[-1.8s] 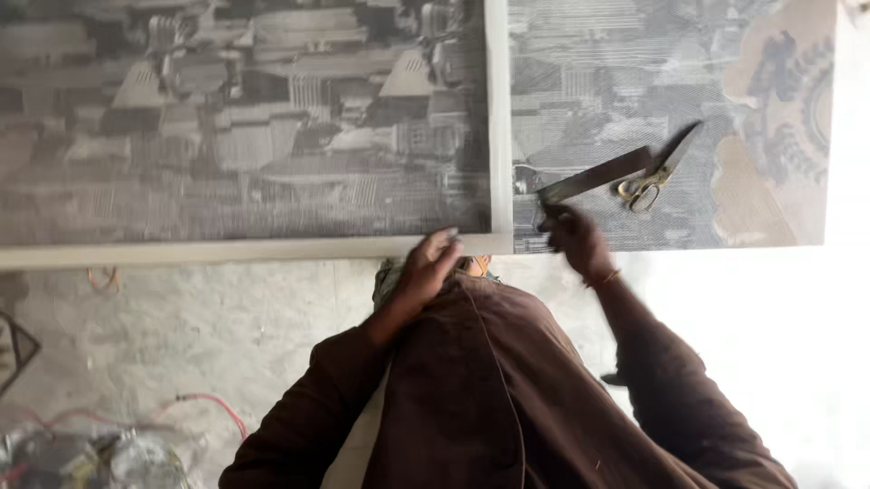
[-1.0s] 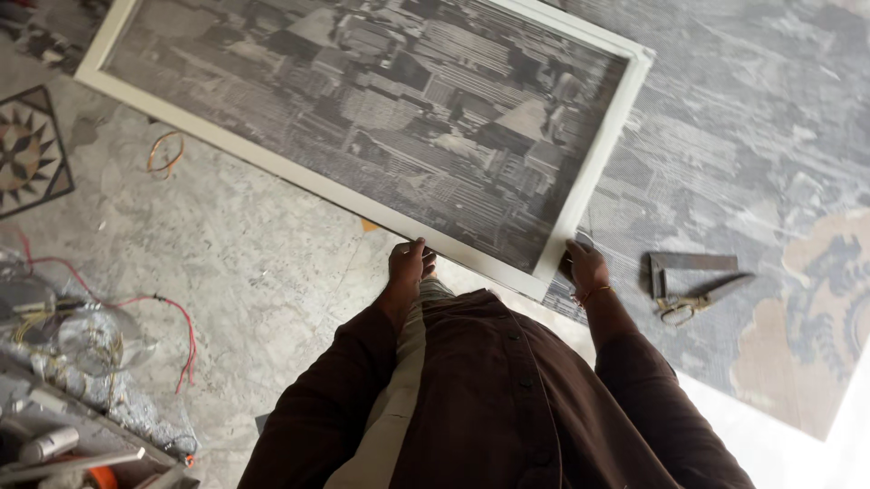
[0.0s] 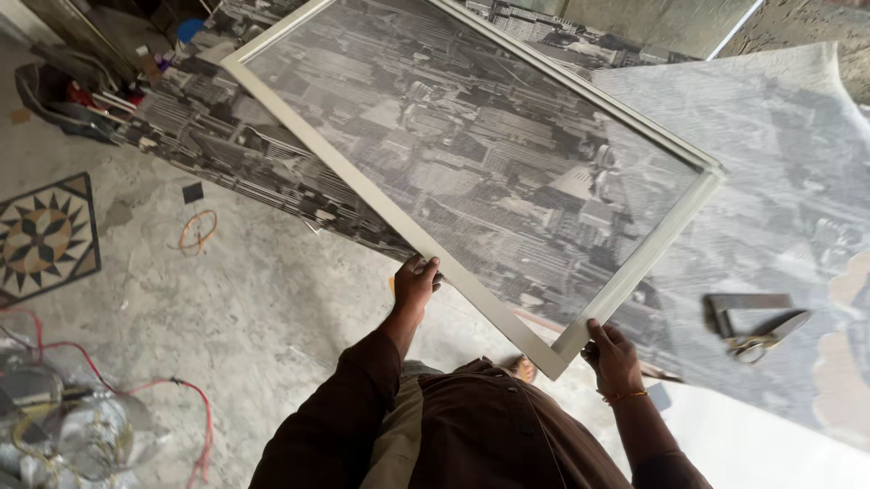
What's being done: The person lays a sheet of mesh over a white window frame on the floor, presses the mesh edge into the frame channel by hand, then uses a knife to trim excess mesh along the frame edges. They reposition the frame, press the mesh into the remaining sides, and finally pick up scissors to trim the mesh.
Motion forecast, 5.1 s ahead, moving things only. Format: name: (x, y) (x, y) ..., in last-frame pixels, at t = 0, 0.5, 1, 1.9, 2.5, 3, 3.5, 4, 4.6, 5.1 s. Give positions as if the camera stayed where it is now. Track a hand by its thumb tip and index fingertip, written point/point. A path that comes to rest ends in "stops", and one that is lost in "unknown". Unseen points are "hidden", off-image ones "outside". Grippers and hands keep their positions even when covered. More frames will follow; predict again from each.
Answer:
white window frame with mesh: (469, 156) (390, 155) (349, 146) (345, 122) (407, 107) (413, 97) (411, 98) (403, 96) (400, 98) (382, 152)
left hand: (436, 258)/(432, 254) (316, 312)/(322, 311) (234, 323)/(240, 319) (215, 278)/(230, 302) (250, 230)/(254, 252) (253, 200)/(253, 223) (251, 197)/(245, 212) (227, 218)/(239, 226) (223, 213)/(235, 219) (227, 214)/(232, 220)
right hand: (593, 321)/(584, 331) (375, 348)/(374, 343) (409, 310)/(405, 295) (458, 290)/(481, 298) (485, 297)/(500, 313) (469, 285)/(486, 299) (460, 287)/(474, 305) (453, 283)/(464, 303) (447, 280)/(465, 293) (447, 275)/(467, 286)

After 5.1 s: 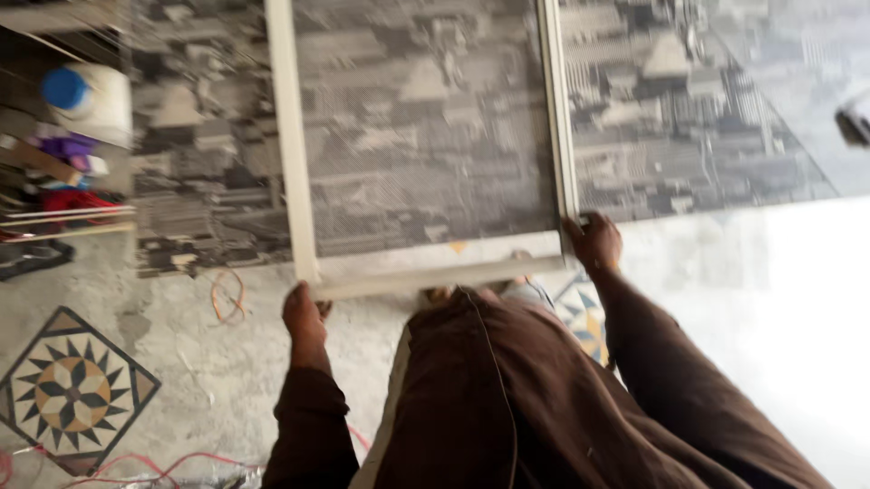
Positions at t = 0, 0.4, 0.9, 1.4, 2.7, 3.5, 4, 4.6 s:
white window frame with mesh: (424, 122) (423, 185) (427, 200) (432, 204) (435, 190) (400, 120) stops
left hand: (299, 275)/(301, 276) (441, 277)/(426, 258) (538, 272)/(539, 261) (541, 269)/(540, 259) (520, 263)/(517, 260) (503, 273)/(504, 271) (489, 277)/(491, 270) (467, 279)/(473, 271)
right hand: (562, 216)/(581, 215) (581, 261)/(578, 248) (555, 269)/(552, 260) (552, 269)/(556, 258) (542, 264)/(539, 255) (530, 275)/(528, 268) (525, 273)/(525, 270) (524, 269)/(524, 266)

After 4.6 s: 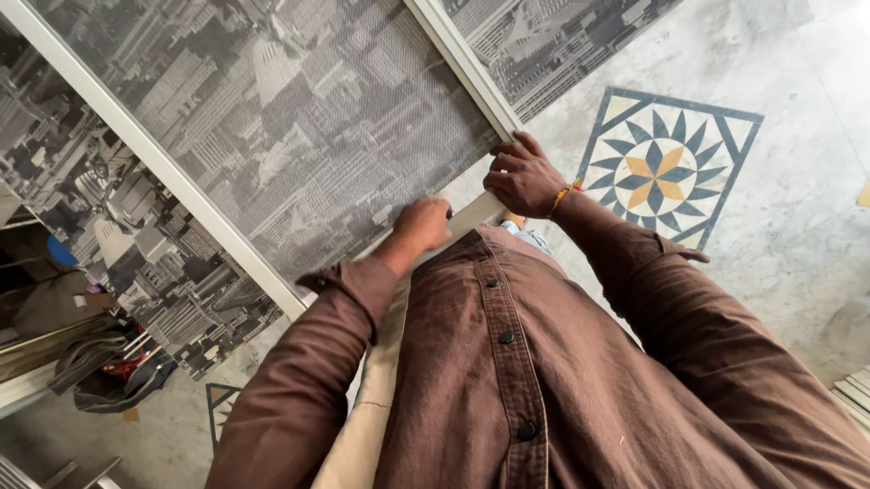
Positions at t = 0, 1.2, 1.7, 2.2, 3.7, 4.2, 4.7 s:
white window frame with mesh: (272, 122) (324, 163) (329, 160) (340, 161) (272, 93) (318, 62) (254, 40)
left hand: (446, 224)/(450, 211) (400, 250)/(406, 245) (383, 263)/(390, 256) (368, 279)/(371, 266) (339, 277)/(341, 270) unknown

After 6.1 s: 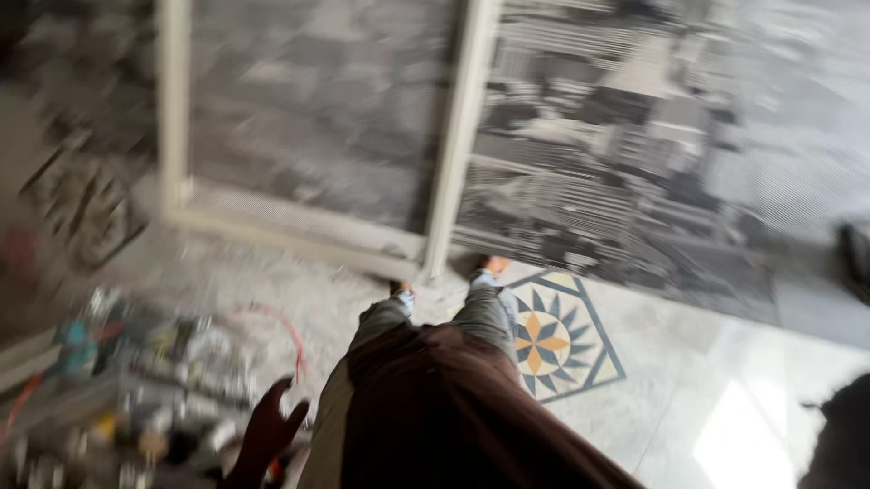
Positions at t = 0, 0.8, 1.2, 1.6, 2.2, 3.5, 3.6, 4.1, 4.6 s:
brass-handled scissors: hidden hidden (309, 198) (232, 181) (228, 176) (523, 249) (504, 254) (459, 248) (444, 253)
left hand: (310, 396)/(291, 369) (359, 403)/(351, 395) (320, 396)/(319, 386) (321, 443)/(329, 437) (313, 419)/(321, 412) (319, 367)/(322, 359) (335, 374)/(338, 367) (415, 426)/(414, 418) (409, 404)/(406, 397)

